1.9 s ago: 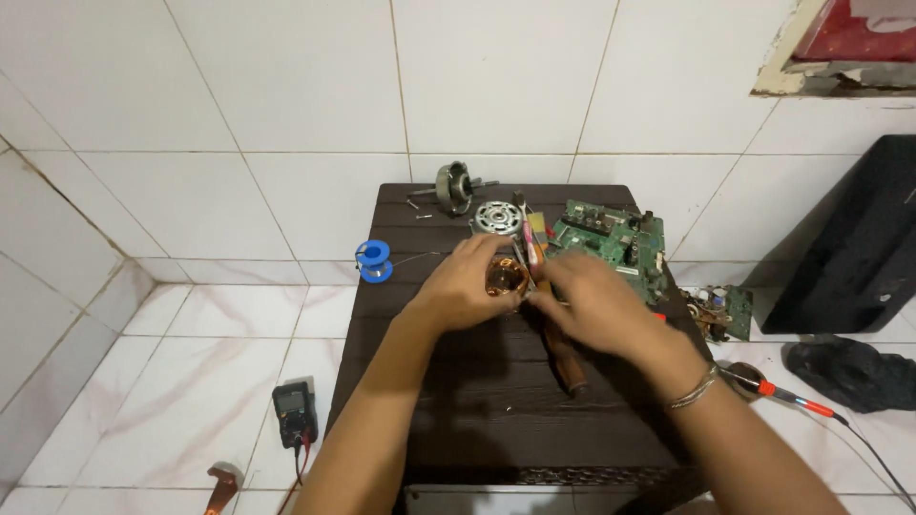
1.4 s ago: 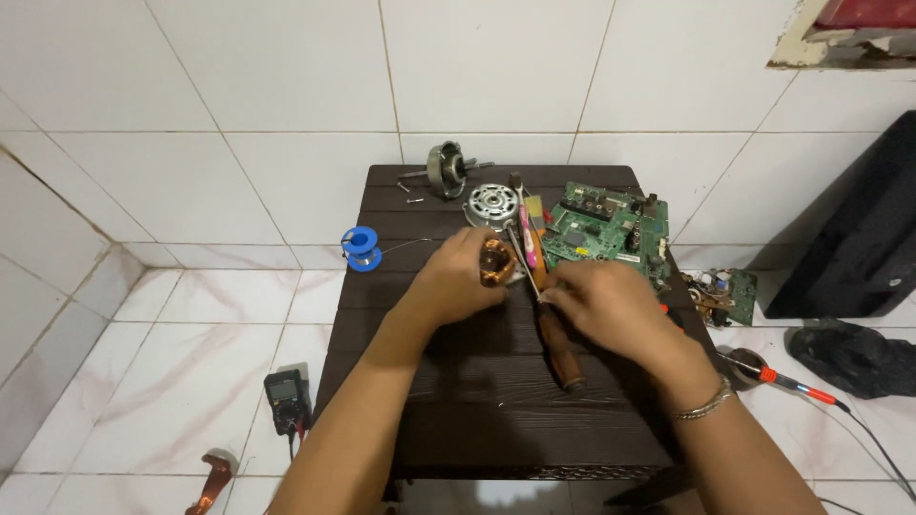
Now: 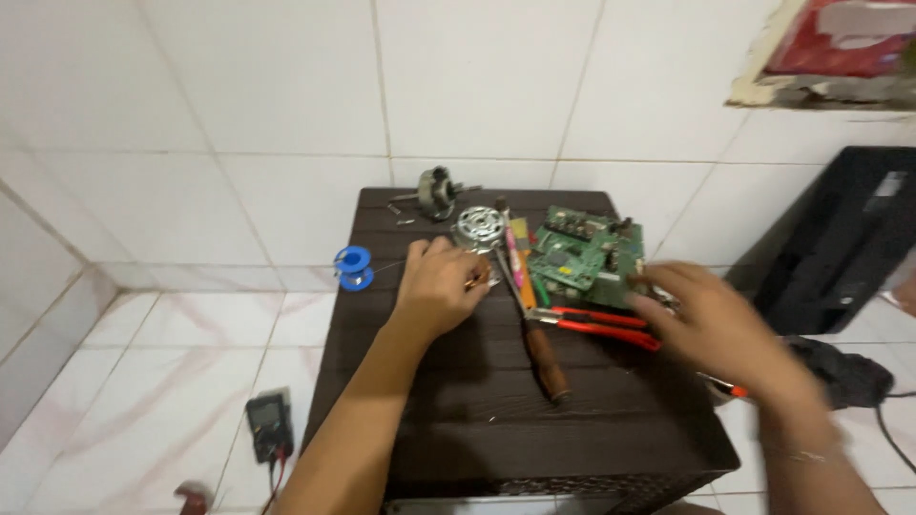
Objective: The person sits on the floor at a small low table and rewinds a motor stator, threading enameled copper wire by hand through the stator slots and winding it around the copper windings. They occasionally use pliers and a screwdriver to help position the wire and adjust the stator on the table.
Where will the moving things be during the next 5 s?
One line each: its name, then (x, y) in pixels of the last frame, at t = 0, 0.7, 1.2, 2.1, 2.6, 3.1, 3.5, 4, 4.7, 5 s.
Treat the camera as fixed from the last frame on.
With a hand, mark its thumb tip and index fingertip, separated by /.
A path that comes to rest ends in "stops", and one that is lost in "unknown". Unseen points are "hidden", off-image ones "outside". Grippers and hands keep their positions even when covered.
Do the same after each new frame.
left hand: (484, 283)/(479, 283) (499, 285)/(489, 272) (494, 294)/(492, 261) (457, 255)/(452, 258) (462, 262)/(454, 258) (493, 271)/(485, 256) (496, 297)/(484, 288) (512, 310)/(495, 307) (506, 286)/(490, 284) (497, 276)/(488, 278)
right hand: (638, 304)/(634, 281) (508, 293)/(508, 291) (518, 292)/(512, 289) (512, 284)/(507, 289) (507, 284)/(506, 287) (490, 280)/(489, 277) (505, 280)/(502, 282) (503, 279)/(501, 274) (496, 266)/(505, 272) (502, 265)/(508, 260)

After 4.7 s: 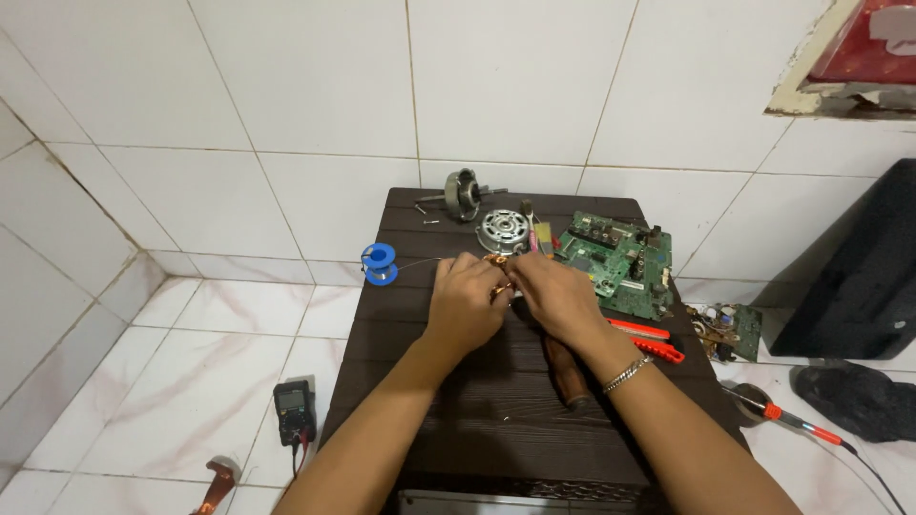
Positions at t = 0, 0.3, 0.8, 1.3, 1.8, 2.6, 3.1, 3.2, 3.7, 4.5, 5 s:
left hand: (521, 291)/(504, 288) (512, 280)/(503, 282) (519, 261)/(512, 271) (527, 247)/(521, 272) (527, 240)/(538, 240) (530, 253)/(537, 275) (515, 242)/(528, 272) (523, 239)/(527, 252) (489, 225)/(531, 240) (519, 244)/(522, 284) (532, 248)/(530, 231)
right hand: (511, 271)/(520, 277) (517, 270)/(524, 265) (525, 258)/(523, 253) (532, 256)/(525, 249) (525, 264)/(518, 260) (554, 261)/(550, 269) (559, 239)/(557, 236) (553, 242)/(552, 239) (522, 265)/(512, 255) (556, 253)/(552, 253) (537, 262)/(524, 252)

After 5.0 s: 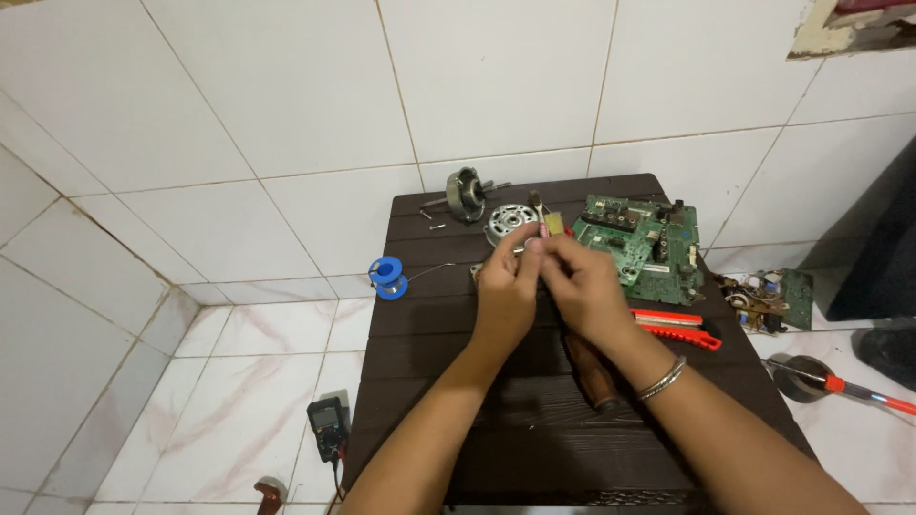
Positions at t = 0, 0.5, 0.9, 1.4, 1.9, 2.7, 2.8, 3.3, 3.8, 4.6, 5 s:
left hand: (536, 248)/(534, 230) (501, 237)/(538, 220) (519, 239)/(561, 234) (497, 237)/(552, 239) (495, 242)/(516, 266) (533, 244)/(536, 244) (510, 242)/(546, 243) (498, 239)/(542, 228) (518, 246)/(543, 258) (501, 238)/(507, 272) (514, 248)/(519, 261)
right hand: (543, 262)/(528, 253) (514, 286)/(509, 262) (518, 285)/(523, 278) (514, 284)/(520, 285) (563, 247)/(559, 244) (530, 268)/(523, 265) (526, 270)/(514, 264) (508, 289)/(506, 265) (516, 292)/(528, 292) (542, 267)/(542, 269) (537, 274)/(533, 278)

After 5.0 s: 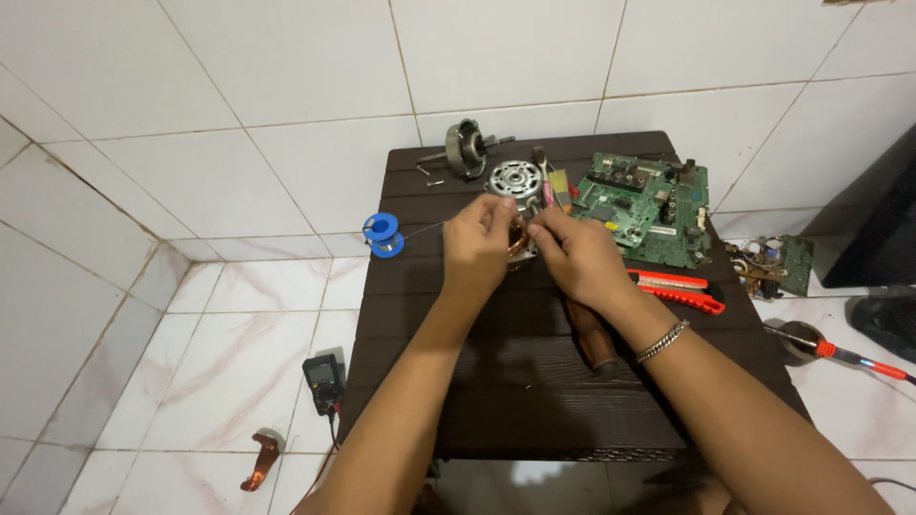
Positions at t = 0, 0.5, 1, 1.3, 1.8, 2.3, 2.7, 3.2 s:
left hand: (510, 203)/(514, 218) (492, 203)/(495, 218) (488, 211)/(484, 222) (496, 217)/(490, 227) (509, 222)/(500, 226) (518, 225)/(502, 229) stops
right hand: (534, 232)/(528, 236) (529, 245)/(535, 251) (539, 225)/(537, 230) (538, 224)/(535, 233) (536, 250)/(536, 245) (535, 254)/(544, 250) (537, 251)/(547, 250) (550, 237)/(557, 243)

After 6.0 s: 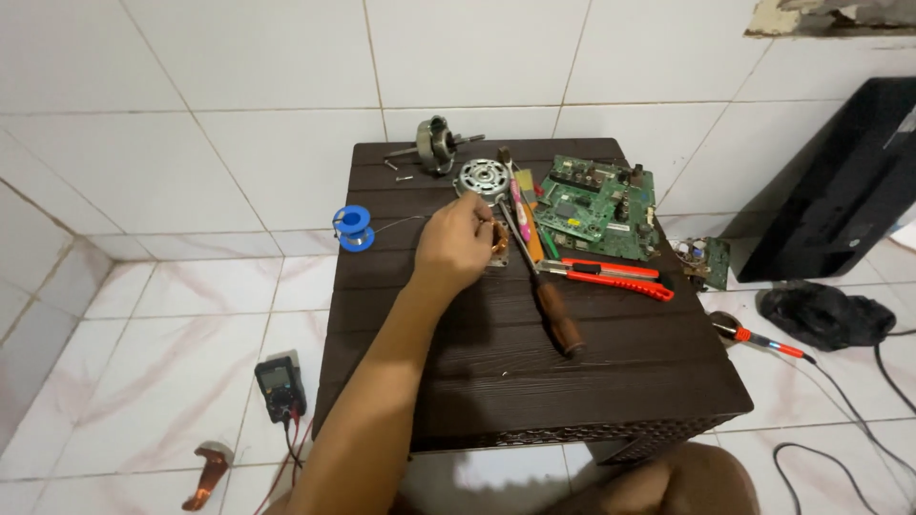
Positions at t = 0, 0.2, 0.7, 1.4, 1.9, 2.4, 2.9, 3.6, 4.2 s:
left hand: (484, 230)/(484, 224) (488, 230)/(487, 226) (489, 237)/(490, 231) (485, 262)/(488, 261) (481, 191)/(499, 219) (488, 185)/(518, 202) (441, 177)/(460, 209) (514, 190)/(523, 221) (481, 183)/(522, 204)

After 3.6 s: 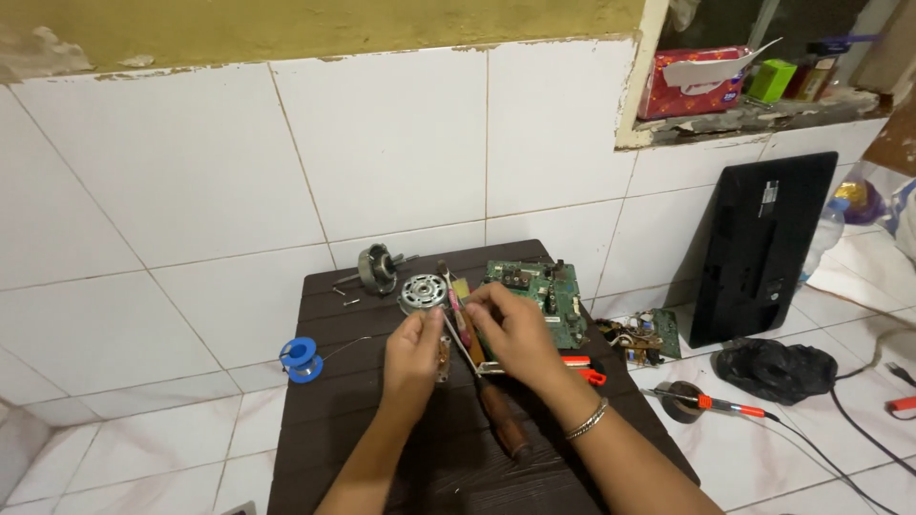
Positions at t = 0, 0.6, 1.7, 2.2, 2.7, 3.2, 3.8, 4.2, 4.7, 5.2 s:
left hand: (436, 308)/(448, 333) (406, 306)/(446, 318) (423, 305)/(448, 329) (360, 304)/(387, 335) (448, 323)/(444, 347) (425, 316)/(427, 324) (436, 327)/(433, 329) (407, 336)/(403, 339) (415, 343)/(411, 347) (418, 355)/(419, 361)
right hand: (467, 312)/(464, 307) (434, 345)/(431, 345) (439, 334)/(430, 326) (456, 339)/(451, 337) (463, 321)/(460, 316) (446, 352)/(444, 354) (446, 360)/(446, 364) (447, 340)/(444, 347) (447, 339)/(443, 344) (447, 374)/(453, 374)

